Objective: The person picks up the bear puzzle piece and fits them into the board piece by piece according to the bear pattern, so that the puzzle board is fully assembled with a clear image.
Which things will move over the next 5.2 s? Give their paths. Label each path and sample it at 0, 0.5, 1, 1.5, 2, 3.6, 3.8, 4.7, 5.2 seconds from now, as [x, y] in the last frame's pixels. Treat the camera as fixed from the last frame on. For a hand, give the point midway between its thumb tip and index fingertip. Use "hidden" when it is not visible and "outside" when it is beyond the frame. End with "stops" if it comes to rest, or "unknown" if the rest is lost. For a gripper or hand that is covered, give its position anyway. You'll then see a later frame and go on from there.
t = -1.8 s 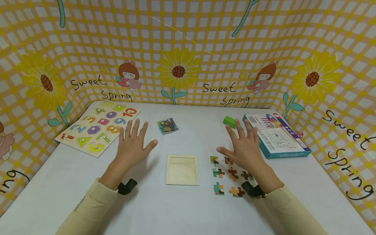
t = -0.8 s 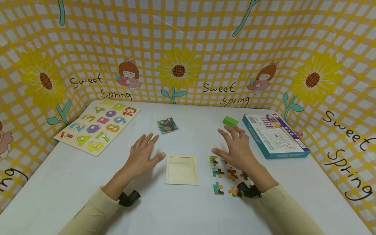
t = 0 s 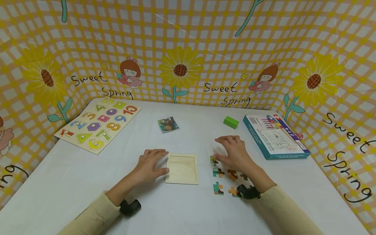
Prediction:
square wooden puzzle board: [182, 168] [182, 168] [182, 168] [183, 169] [189, 169] hidden [190, 169] stops
light green corner jigsaw piece: [213, 159] [213, 159] [213, 159] [213, 159] [213, 159] [205, 157] [200, 156] [183, 160] [181, 160]
left hand: [179, 160] [180, 164] [179, 167] [181, 167] [186, 168] unknown
right hand: [223, 147] [223, 151] [223, 155] [225, 159] [226, 160] [218, 156] [213, 156] [197, 159] [194, 159]

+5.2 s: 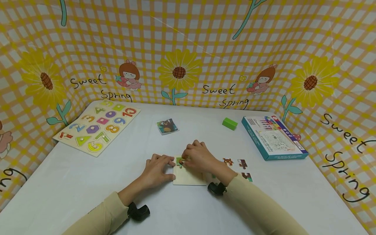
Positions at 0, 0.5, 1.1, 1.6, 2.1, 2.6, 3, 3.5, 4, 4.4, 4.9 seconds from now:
right hand: [194, 161] [193, 161] [193, 161] [193, 161] [201, 158] [214, 153] [224, 152] [234, 157] [237, 161] stops

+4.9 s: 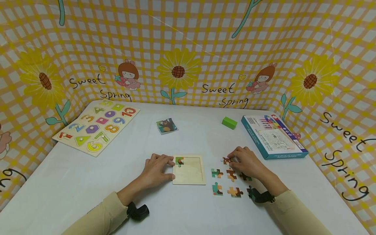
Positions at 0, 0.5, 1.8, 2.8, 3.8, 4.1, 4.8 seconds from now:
reddish-brown bear head jigsaw piece: [227, 161] [227, 160] [203, 159] [189, 160] stops
left hand: [185, 170] [185, 169] [185, 170] [185, 170] [185, 170] [185, 169] [194, 159]
right hand: [238, 160] [238, 160] [214, 159] [201, 159] stops

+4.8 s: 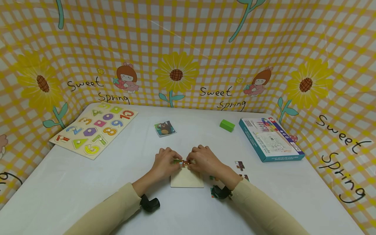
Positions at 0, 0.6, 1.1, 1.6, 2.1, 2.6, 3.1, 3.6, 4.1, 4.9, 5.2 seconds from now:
right hand: [198, 164] [198, 164] [198, 164] [197, 164] [198, 164] [201, 159] [210, 155] [228, 153] [243, 158] [251, 164] [251, 164]

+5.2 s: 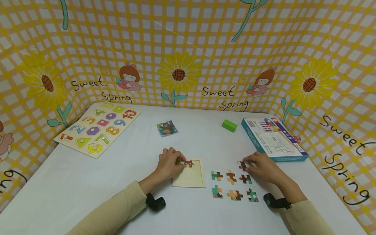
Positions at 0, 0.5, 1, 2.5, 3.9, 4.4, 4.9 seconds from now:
dark brown corner jigsaw piece: [242, 165] [242, 165] [242, 165] [213, 159] [197, 163] stops
right hand: [253, 164] [253, 165] [253, 164] [225, 159] [209, 163] stops

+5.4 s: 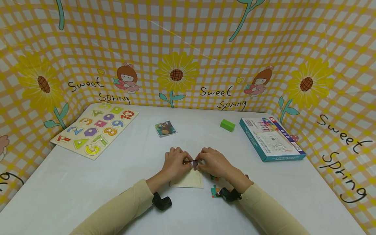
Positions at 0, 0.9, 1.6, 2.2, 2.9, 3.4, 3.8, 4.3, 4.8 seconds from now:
left hand: [201, 163] [202, 163] [190, 163] [182, 169] stops
right hand: [206, 164] [207, 163] [206, 164] [207, 164] [207, 163] [215, 163] [222, 168] [226, 173] [226, 175]

